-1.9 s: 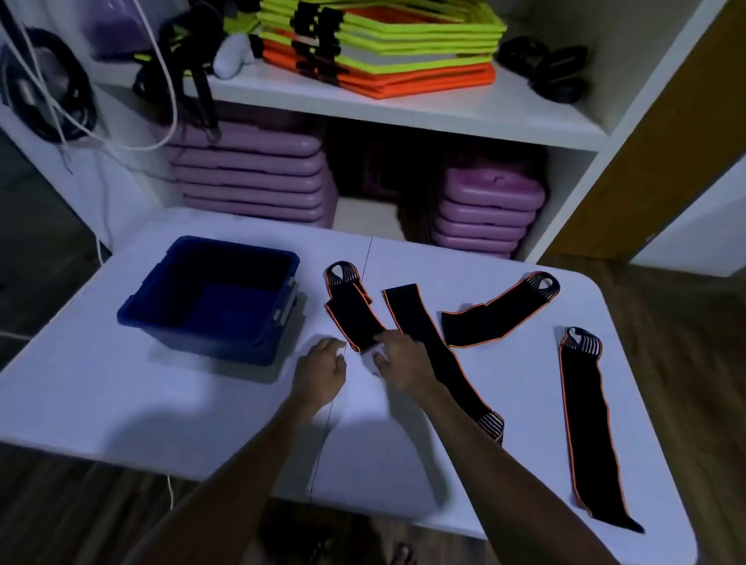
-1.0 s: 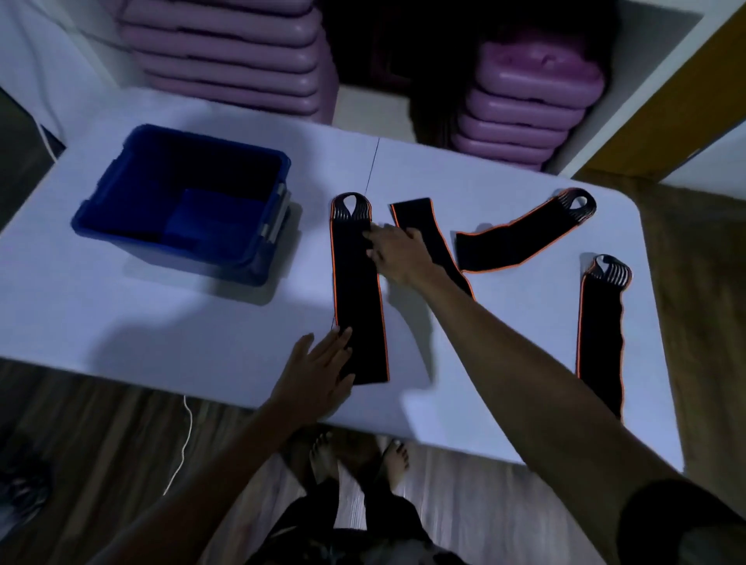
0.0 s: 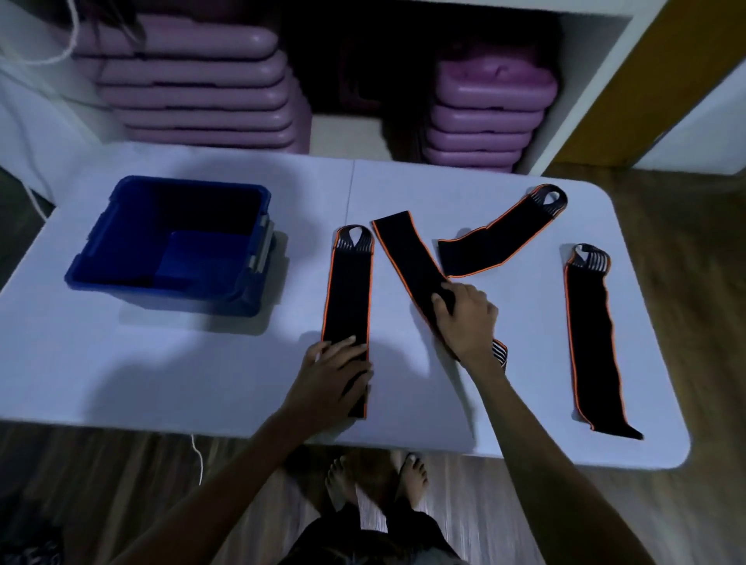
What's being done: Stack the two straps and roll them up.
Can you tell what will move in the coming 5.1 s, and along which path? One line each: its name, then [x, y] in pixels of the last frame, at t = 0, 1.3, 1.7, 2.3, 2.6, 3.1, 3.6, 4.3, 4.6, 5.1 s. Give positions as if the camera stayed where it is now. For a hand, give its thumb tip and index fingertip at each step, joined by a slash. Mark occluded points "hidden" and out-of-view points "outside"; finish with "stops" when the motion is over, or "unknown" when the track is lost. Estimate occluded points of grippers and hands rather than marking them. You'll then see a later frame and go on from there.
black strap with orange edges: [349, 317] [349, 317] [349, 317] [349, 317] [349, 317] [349, 317] [348, 320] [348, 325] [354, 312] [361, 294]
black strap with orange edges: [431, 289] [487, 335] [472, 337] [467, 324] [475, 307] [387, 317] [343, 335] [345, 331] [352, 317] [360, 299]
left hand: [370, 368]/[374, 361] [474, 330]/[466, 306] [456, 338]/[449, 306] [467, 343]/[439, 317] [451, 329]/[446, 331] [366, 384]/[373, 383] [320, 383]/[325, 387] [333, 338]/[322, 320] [340, 321]/[328, 313] [344, 398]/[354, 360]
right hand: [447, 302]/[450, 292] [550, 354]/[548, 362] [550, 333]/[547, 334] [502, 263]/[504, 258] [510, 239]/[512, 232] [403, 230]/[403, 226] [365, 254]/[365, 248] [351, 310]/[364, 284] [361, 312]/[372, 298] [368, 400]/[367, 359]

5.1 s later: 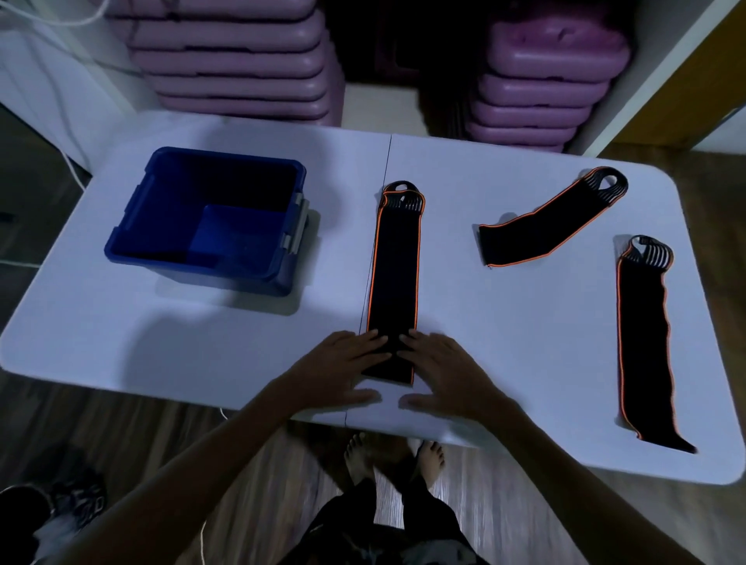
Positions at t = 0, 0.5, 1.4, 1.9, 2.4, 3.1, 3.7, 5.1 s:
black strap with orange edges: [395, 281] [397, 272] [395, 276] [392, 264] [394, 263] [390, 270] [393, 285] [267, 332]
black strap with orange edges: [395, 287] [396, 276] [395, 280] [392, 268] [394, 268] [390, 275] [393, 289] [268, 331]
left hand: [375, 387]/[386, 349] [380, 324]/[376, 303] [384, 345]/[386, 321] [380, 316]/[378, 298] [382, 300]/[384, 292] [384, 313]/[377, 286] [377, 285]/[375, 292] [242, 351]/[234, 342]
right hand: [400, 391]/[399, 348] [415, 330]/[410, 312] [412, 342]/[408, 326] [420, 319]/[409, 303] [416, 305]/[416, 288] [411, 308]/[405, 290] [404, 322]/[405, 287] [259, 344]/[265, 341]

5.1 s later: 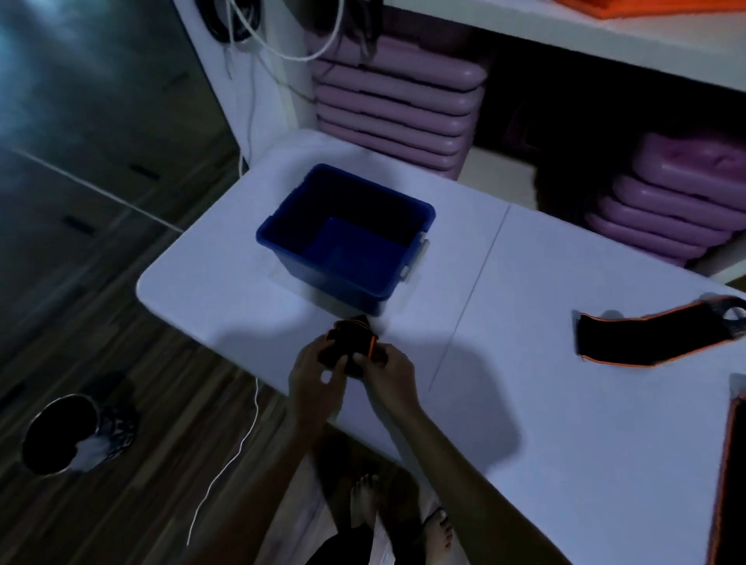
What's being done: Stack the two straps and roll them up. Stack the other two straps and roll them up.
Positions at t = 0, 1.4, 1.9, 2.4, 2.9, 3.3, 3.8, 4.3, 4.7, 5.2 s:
black strap with orange edges: [351, 344] [274, 299] stops
black strap with orange edges: [351, 344] [275, 300] stops
black strap with orange edges: [662, 337] [662, 337] [673, 341] [612, 346] [535, 398] [555, 397] [565, 403] stops
black strap with orange edges: [733, 489] [733, 489] [733, 489] [733, 489] [733, 489] [733, 489] [744, 512] [626, 432] [618, 425] [603, 389]
left hand: [335, 354]/[328, 343] [497, 350]/[503, 353] [613, 359]/[608, 346] [562, 430]/[561, 400] [510, 521]/[513, 487] [597, 444]/[593, 443] outside [658, 439]/[642, 393] [619, 551]/[615, 511] [603, 480]/[612, 468]
right hand: [351, 353]/[354, 352] [559, 388]/[549, 384] [706, 357]/[713, 354] [618, 335]/[628, 313] [542, 374]/[540, 347] [684, 407]/[676, 392] outside [653, 490]/[655, 495] [668, 365]/[670, 358] [649, 337]/[647, 337]

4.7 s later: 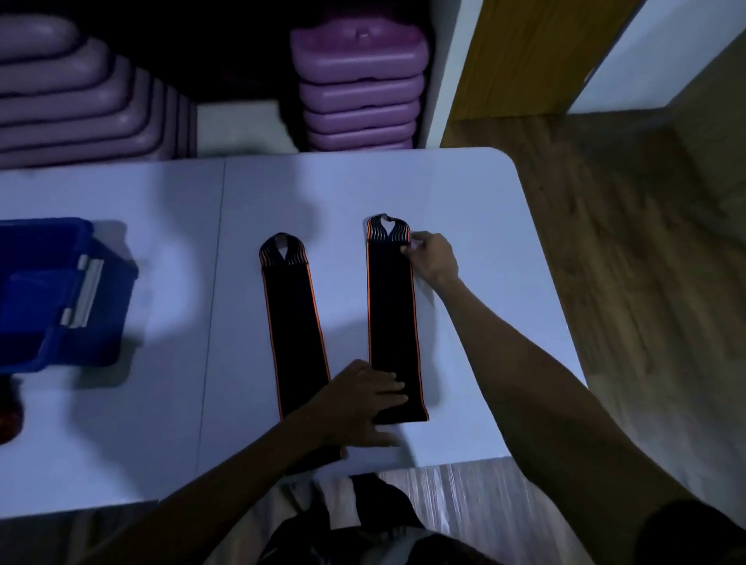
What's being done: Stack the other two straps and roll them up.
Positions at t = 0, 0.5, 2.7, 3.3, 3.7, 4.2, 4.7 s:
black strap with orange edges: [300, 350] [300, 350] [278, 353] [282, 354] [283, 341] [289, 343] [293, 348]
black strap with orange edges: [394, 319] [352, 303] [290, 345] [292, 345] [294, 332] [298, 335] [303, 343]
left hand: [399, 436]/[400, 400] [346, 399]/[354, 382] [254, 404]/[251, 375] [290, 457]/[296, 424] [288, 398]/[276, 383] [285, 413]/[284, 398] [296, 414]/[287, 386]
right hand: [403, 248]/[409, 238] [366, 236]/[363, 238] [319, 367]/[316, 360] [325, 451]/[318, 422] [322, 396]/[316, 384] [317, 401]/[324, 392] [322, 420]/[320, 374]

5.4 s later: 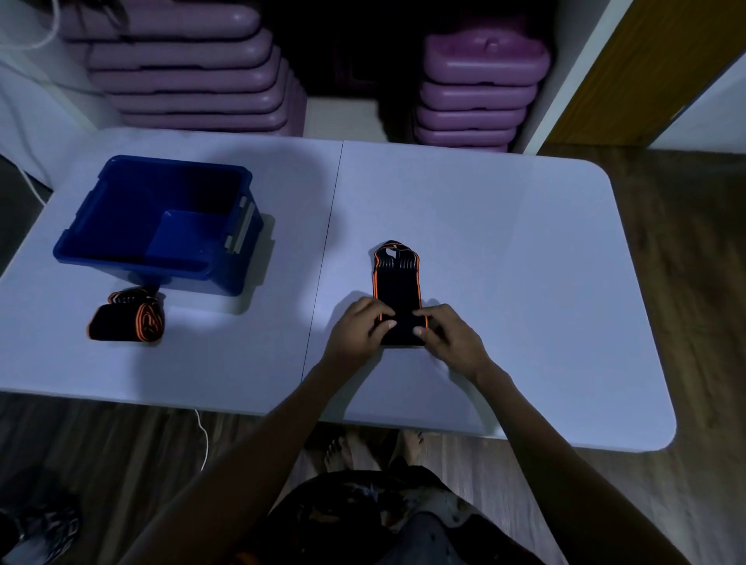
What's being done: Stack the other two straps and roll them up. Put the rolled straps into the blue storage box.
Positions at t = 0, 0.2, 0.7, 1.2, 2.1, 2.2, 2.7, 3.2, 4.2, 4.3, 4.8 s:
black strap with orange edges: [127, 319] [127, 319] [127, 319] [127, 319] [127, 319] [127, 319] [127, 319] [127, 319] [127, 319] [127, 319] [111, 328]
black strap with orange edges: [129, 319] [129, 319] [129, 319] [129, 319] [129, 319] [129, 319] [129, 319] [129, 319] [129, 319] [129, 319] [112, 328]
black strap with orange edges: [399, 296] [395, 305] [397, 321] [392, 317] [325, 249] [263, 213] hidden hidden hidden hidden [135, 254]
black strap with orange edges: [399, 298] [395, 308] [397, 324] [392, 320] [325, 249] [263, 213] hidden hidden hidden hidden [135, 254]
left hand: [395, 321]/[389, 314] [391, 357]/[383, 322] [384, 323]/[375, 341] [387, 352]/[371, 325] [288, 280]/[286, 264] [190, 253]/[197, 246] [72, 252]/[56, 238] [70, 248]/[46, 227] [72, 317]/[67, 307] [87, 319]/[83, 308] [100, 333]/[93, 322]
right hand: [415, 335]/[415, 312] [419, 357]/[413, 320] [414, 330]/[419, 321] [411, 324]/[414, 310] [328, 247]/[316, 223] [275, 212]/[255, 187] [114, 250]/[118, 239] [114, 254]/[130, 251] [103, 211]/[119, 221] [94, 269]/[102, 271] [118, 338]/[127, 314]

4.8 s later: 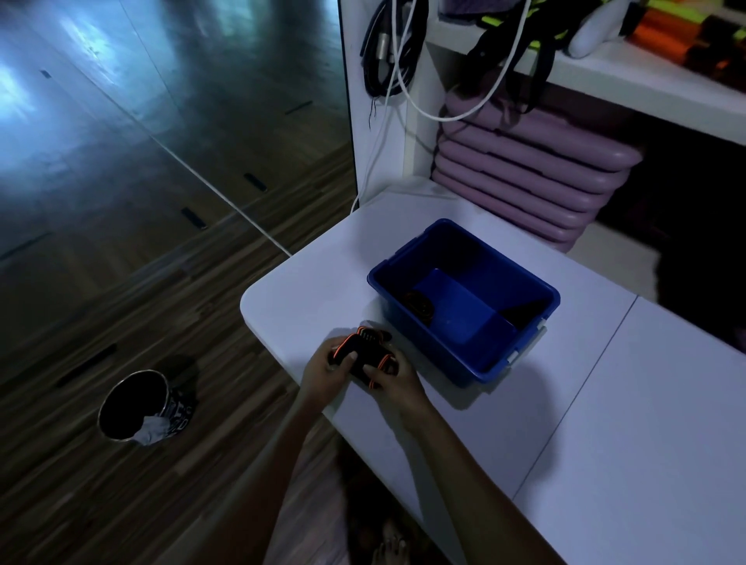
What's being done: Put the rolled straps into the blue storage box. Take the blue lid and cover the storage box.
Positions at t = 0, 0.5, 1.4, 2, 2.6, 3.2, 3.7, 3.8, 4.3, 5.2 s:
black strap with orange edges: [362, 355] [394, 309] [418, 286] [423, 287] hidden hidden hidden hidden hidden hidden
black strap with orange edges: [362, 355] [394, 309] [418, 286] [423, 287] hidden hidden hidden hidden hidden hidden
blue plastic lid with handle: hidden hidden hidden hidden hidden hidden hidden hidden outside [466, 285]
left hand: [354, 354]/[354, 342] [358, 313]/[359, 302] [390, 284]/[378, 266] [387, 283]/[368, 269] unknown
right hand: [366, 370]/[376, 348] [401, 323]/[409, 291] [428, 286]/[431, 276] [449, 272]/[452, 269] unknown

